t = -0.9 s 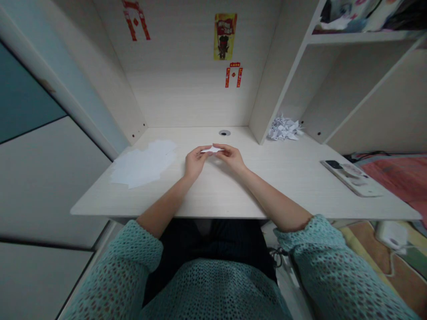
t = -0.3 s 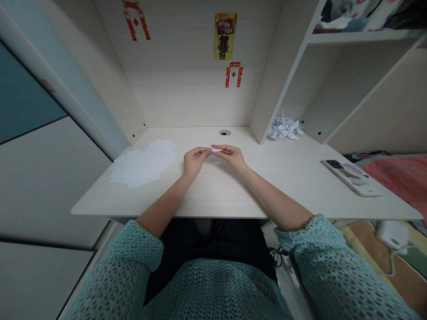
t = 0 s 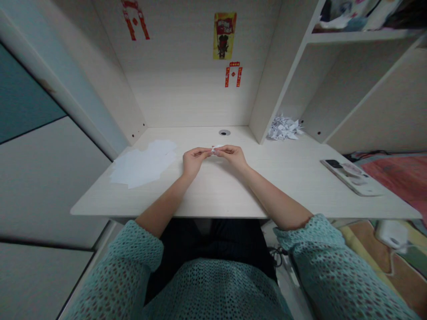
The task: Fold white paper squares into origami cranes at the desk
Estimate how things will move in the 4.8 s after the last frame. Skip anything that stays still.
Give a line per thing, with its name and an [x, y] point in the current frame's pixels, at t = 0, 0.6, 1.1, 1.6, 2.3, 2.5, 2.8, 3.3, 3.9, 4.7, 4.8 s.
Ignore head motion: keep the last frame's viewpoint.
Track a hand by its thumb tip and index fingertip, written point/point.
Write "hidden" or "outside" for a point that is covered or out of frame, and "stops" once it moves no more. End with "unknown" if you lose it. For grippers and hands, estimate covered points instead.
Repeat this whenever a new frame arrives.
left hand: [212, 152]/[211, 150] [212, 154]/[213, 152] [213, 153]/[212, 152] [213, 153]/[210, 152] [212, 154]/[207, 154] [213, 154]/[207, 155] [213, 155]/[205, 156] [212, 153]/[211, 149] stops

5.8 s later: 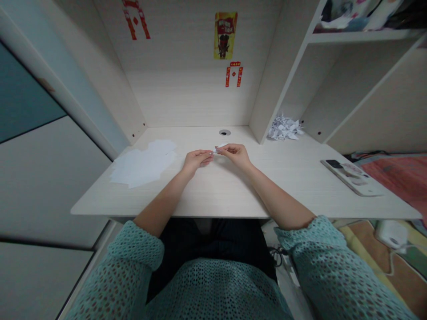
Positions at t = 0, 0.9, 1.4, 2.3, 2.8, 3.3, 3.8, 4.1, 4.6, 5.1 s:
right hand: [219, 151]/[218, 151] [220, 150]/[219, 149] [220, 150]/[218, 149] [218, 153]/[218, 152] [219, 150]/[219, 149] [219, 149]/[218, 148] [218, 149]/[221, 147] [218, 150]/[228, 149] [221, 149]/[231, 148] [219, 149]/[231, 149]

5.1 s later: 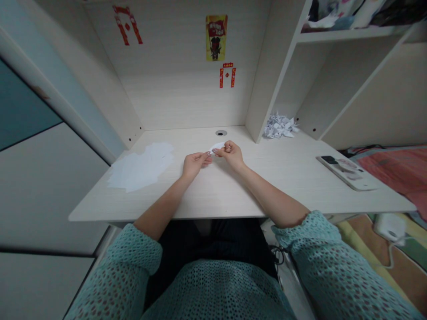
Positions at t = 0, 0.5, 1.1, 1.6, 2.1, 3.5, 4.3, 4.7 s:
left hand: [210, 152]/[211, 156] [210, 155]/[211, 158] [211, 154]/[212, 157] [210, 154]/[211, 157] [211, 154]/[212, 157] [203, 150]/[207, 152] [214, 158]/[213, 160] [216, 161]/[214, 161]
right hand: [215, 150]/[227, 149] [213, 152]/[225, 149] [215, 149]/[230, 146] [216, 148]/[231, 145] [217, 148]/[231, 145] [222, 147]/[234, 141] [212, 152]/[213, 154] [212, 153]/[213, 157]

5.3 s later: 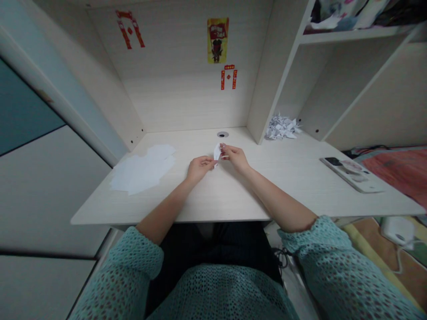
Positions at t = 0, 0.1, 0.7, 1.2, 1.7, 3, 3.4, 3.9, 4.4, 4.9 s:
partly folded white paper crane: [217, 154] [213, 152] [213, 151] [207, 146] [210, 148] [209, 149] [210, 150] [213, 149] stops
left hand: [218, 162]/[216, 163] [216, 160]/[213, 161] [213, 150]/[211, 152] [210, 147]/[209, 149] [213, 152]/[215, 149] [212, 151]/[212, 146] [213, 153]/[212, 148] [214, 154]/[210, 155] stops
right hand: [222, 146]/[217, 150] [217, 150]/[215, 153] [214, 150]/[215, 155] [212, 153]/[211, 149] [215, 153]/[214, 153] [216, 153]/[213, 150] [216, 152]/[215, 152] stops

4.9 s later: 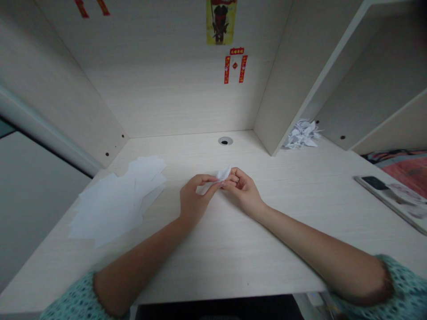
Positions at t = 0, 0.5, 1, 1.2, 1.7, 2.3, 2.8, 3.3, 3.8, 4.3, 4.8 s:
partly folded white paper crane: [222, 177] [222, 175] [219, 176] [218, 177] [217, 180] [216, 182] [215, 182] stops
left hand: [220, 184]/[216, 181] [218, 182]/[217, 180] [217, 180]/[216, 171] [218, 180]/[220, 179] [219, 182]/[221, 183] [219, 182]/[216, 194] [217, 181]/[216, 188] [219, 180]/[212, 191] [217, 180]/[213, 191] [215, 178]/[214, 191] [214, 178]/[214, 191]
right hand: [222, 183]/[226, 180] [222, 183]/[224, 178] [221, 182]/[220, 174] [221, 183]/[220, 174] [221, 183]/[219, 179] [221, 184]/[219, 171] [221, 183]/[220, 170] [220, 185]/[220, 174] [216, 189]/[217, 196] [214, 190]/[215, 198] [215, 190]/[215, 199]

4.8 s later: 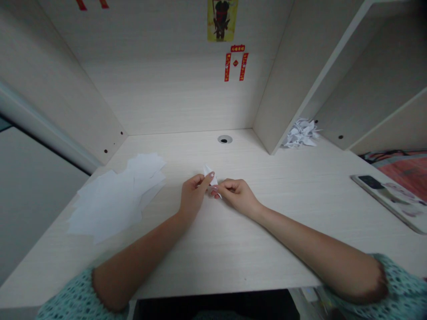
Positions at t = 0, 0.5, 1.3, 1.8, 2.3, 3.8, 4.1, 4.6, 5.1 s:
right hand: [214, 188]/[214, 197] [215, 187]/[214, 195] [215, 188]/[213, 196] [214, 190]/[217, 201] [218, 183]/[219, 193] [218, 188]/[215, 181] [220, 186]/[217, 179] stops

